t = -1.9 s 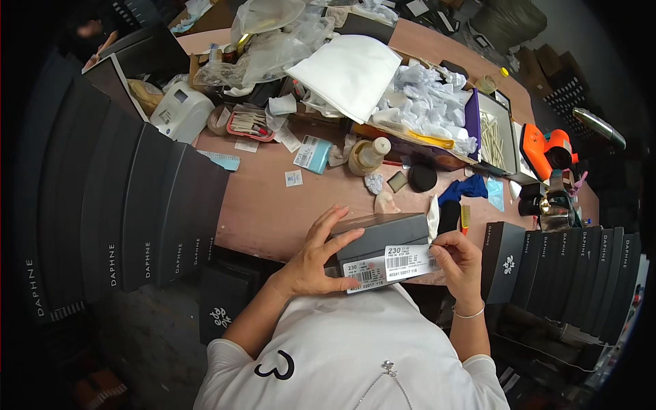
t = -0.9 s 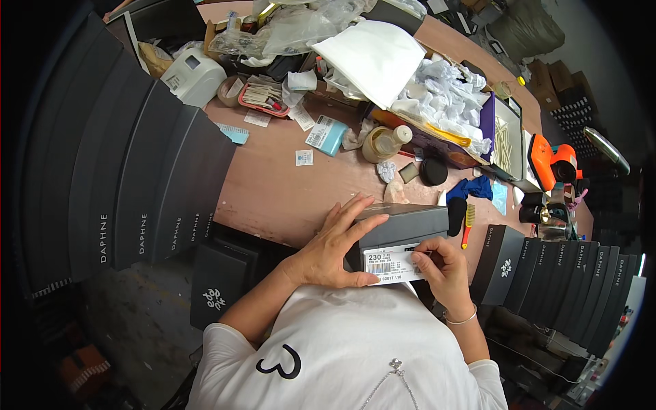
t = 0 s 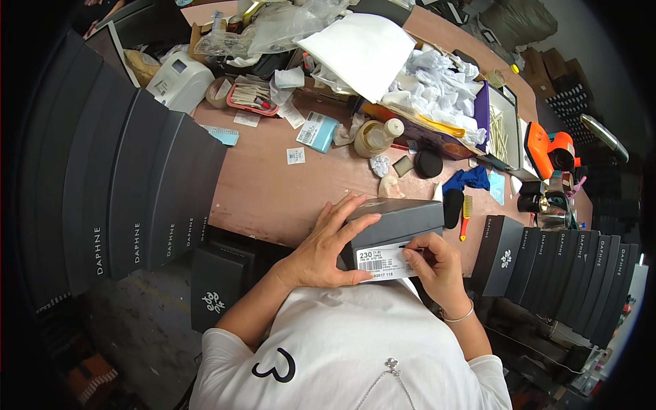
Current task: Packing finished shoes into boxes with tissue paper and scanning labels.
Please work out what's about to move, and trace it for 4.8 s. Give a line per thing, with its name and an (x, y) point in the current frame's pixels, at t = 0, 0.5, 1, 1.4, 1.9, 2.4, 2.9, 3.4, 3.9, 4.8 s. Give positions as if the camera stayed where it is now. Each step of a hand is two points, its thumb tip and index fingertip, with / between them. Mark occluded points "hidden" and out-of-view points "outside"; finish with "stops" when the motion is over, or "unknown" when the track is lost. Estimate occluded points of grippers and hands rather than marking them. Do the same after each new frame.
dark gray shoebox with barcode label: (395, 230) (393, 229) (391, 229) (391, 230) (382, 235) (345, 253) (456, 301) (591, 150) (637, 255) (630, 280)
white barcode sticker: (384, 262) (381, 262) (379, 260) (377, 252) (377, 258) (333, 280) (435, 360) (544, 251) (627, 300) (619, 321)
left hand: (366, 276)/(376, 217) (362, 276)/(374, 217) (361, 274)/(372, 214) (360, 268)/(367, 206) (350, 243)/(343, 201) (320, 222)/(339, 231) unknown
right hand: (405, 254)/(410, 250) (403, 253)/(410, 247) (398, 254)/(414, 233) (401, 282)/(409, 250) (399, 272)/(436, 207) (379, 294)/(414, 262) (442, 344)/(488, 321) (464, 328)/(488, 311) (477, 321)/(492, 310) (606, 329)/(608, 320)

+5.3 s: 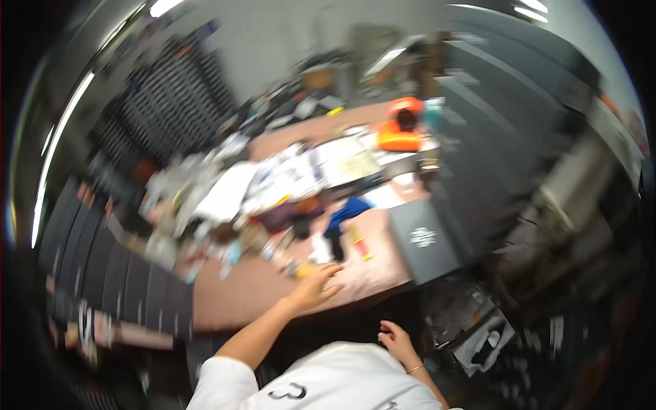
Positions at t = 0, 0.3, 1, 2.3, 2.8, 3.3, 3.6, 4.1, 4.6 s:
dark gray shoebox lid with white logo: hidden (60, 221) (49, 234) (242, 298) (230, 293) stops
gray shoebox base lined with tissue: hidden (69, 231) (61, 245) hidden hidden hidden hidden hidden hidden
yellow and white wiping cloth: (301, 270) (301, 270) (301, 270) (301, 270) (301, 269) (258, 308) (258, 311) (258, 285) (262, 311)
left hand: (341, 289)/(342, 270) (293, 342)/(289, 329) (219, 328)/(213, 318) (254, 322)/(263, 323) (237, 302)/(238, 300) (240, 291)/(233, 279) stops
right hand: (382, 331)/(383, 319) (292, 297)/(286, 282) (69, 247)/(50, 257) (269, 303)/(270, 290) (312, 277)/(305, 261) (267, 309)/(257, 299) (266, 310)/(256, 298) (264, 298)/(256, 285) (268, 311)/(256, 296)

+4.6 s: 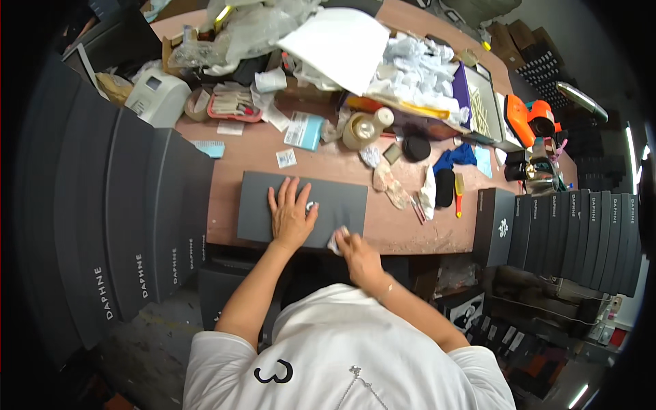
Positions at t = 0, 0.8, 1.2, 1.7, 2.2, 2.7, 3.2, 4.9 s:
dark gray shoebox lid with white logo: (302, 210) (302, 210) (302, 210) (302, 210) (302, 210) (339, 215) (368, 220) (291, 218)
gray shoebox base lined with tissue: hidden hidden hidden hidden hidden hidden (361, 280) (362, 215)
yellow and white wiping cloth: (338, 241) (343, 207) (332, 233) (328, 216) (412, 194) stops
left hand: (315, 206)/(308, 185) (313, 208)/(307, 186) (311, 208)/(305, 187) (310, 208)/(304, 187) (293, 217)/(278, 195) (314, 231)/(304, 227) (324, 246)/(322, 238) (361, 205)/(385, 230)
right hand: (353, 247)/(342, 223) (357, 237)/(348, 211) (348, 247)/(340, 220) (343, 236)/(334, 217) (370, 178)/(373, 160) (365, 236)/(368, 229) (394, 243)/(392, 224) (375, 224)/(374, 211)

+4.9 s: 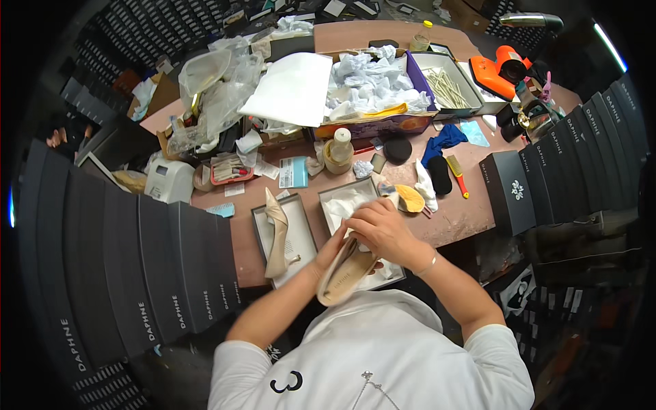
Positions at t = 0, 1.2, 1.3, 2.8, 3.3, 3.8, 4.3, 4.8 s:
beige pointed high-heel shoe: (348, 264) (254, 257) (255, 261) (340, 254) (341, 261) (341, 269) (333, 257) (331, 263)
crumpled white paper wad: hidden (253, 252) (253, 256) (338, 244) (347, 199) stops
white foam toe insert: hidden (245, 242) (244, 246) hidden hidden hidden (337, 264) (328, 250)
small packet of spare heel tips: (378, 268) (364, 236) (364, 234) hidden hidden hidden hidden (389, 274)
left hand: (344, 220)/(379, 235) (242, 254)/(266, 246) (243, 257)/(265, 248) (315, 244)/(342, 240) (320, 246)/(346, 244) (322, 253)/(347, 252) (313, 244)/(337, 242) (317, 251)/(341, 250)
right hand: (356, 231)/(348, 220) (369, 247)/(367, 240) (369, 246)/(367, 240) (354, 250)/(346, 229) (346, 257)/(345, 248) (342, 261)/(337, 250) (363, 272)/(351, 260) (354, 238)/(354, 223)

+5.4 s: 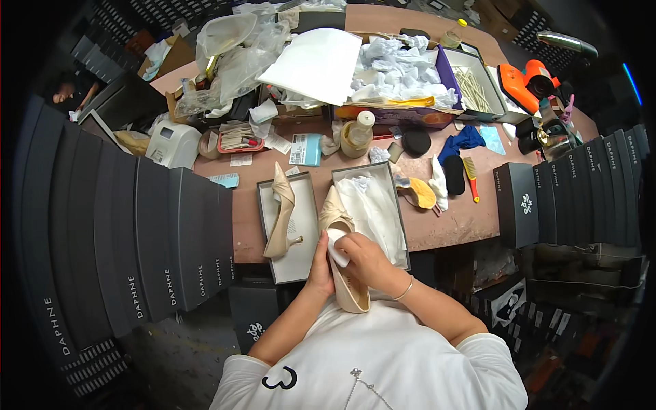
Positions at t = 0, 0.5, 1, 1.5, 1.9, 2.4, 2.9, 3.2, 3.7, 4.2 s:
beige pointed high-heel shoe: (343, 249) (331, 261) (329, 259) (355, 248) (405, 229) (435, 194) stops
beige pointed high-heel shoe: (281, 210) (281, 210) (281, 210) (281, 210) (281, 210) (295, 212) (293, 220) (302, 224) stops
crumpled white paper wad: (362, 184) (362, 184) (369, 195) (355, 229) (410, 203) hidden hidden hidden hidden hidden
crumpled white paper wad: hidden hidden hidden hidden hidden (292, 208) (292, 215) (301, 221) (297, 220) (297, 217)
white foam toe insert: (337, 245) (326, 248) (323, 241) (350, 225) hidden hidden hidden hidden hidden hidden
white foam toe insert: hidden hidden hidden hidden hidden (288, 202) (289, 208) (299, 214) stops
left hand: (321, 230)/(346, 230) (315, 246)/(338, 244) (310, 241)/(337, 241) (343, 238)/(354, 235) (313, 232)/(297, 214) (302, 229)/(290, 221) (296, 222)/(302, 222) (300, 226)/(292, 224) (304, 225)/(282, 209) (300, 222)/(283, 204)
right hand: (343, 256)/(338, 242) (340, 235)/(332, 199) (365, 201)/(368, 190) (355, 234)/(360, 216) (416, 207)/(416, 190) (374, 208)/(374, 188) (371, 197)/(371, 187) (381, 154)/(382, 144) (374, 230)/(373, 221) (360, 240)/(358, 232)

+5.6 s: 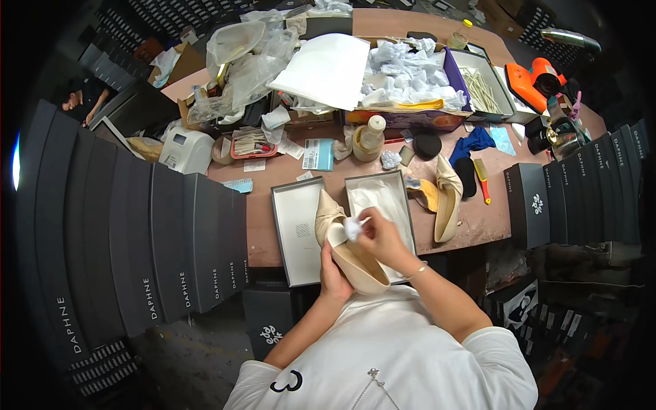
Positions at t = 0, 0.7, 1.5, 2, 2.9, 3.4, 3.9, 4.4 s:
beige pointed high-heel shoe: (347, 244) (335, 261) (346, 254) (354, 255) (349, 248) (349, 245) (363, 254) (370, 256)
crumpled white paper wad: (353, 228) (377, 189) (377, 189) (377, 189) (380, 190) (367, 230) (356, 248) (372, 239)
white foam toe insert: (337, 234) (327, 248) (357, 242) (352, 250) (345, 234) (348, 229) hidden hidden
left hand: (325, 240)/(345, 231) (329, 260)/(334, 251) (333, 245)/(344, 240) (344, 247)/(344, 243) (339, 245)/(347, 241) (346, 247)/(342, 237) (363, 262)/(355, 244) (368, 272)/(362, 246)
right hand: (362, 232)/(364, 213) (387, 208)/(384, 204) (362, 234)/(357, 216) (364, 243)/(352, 233) (379, 199)/(377, 196) (373, 237)/(369, 221) (363, 257)/(361, 248) (371, 240)/(381, 194)

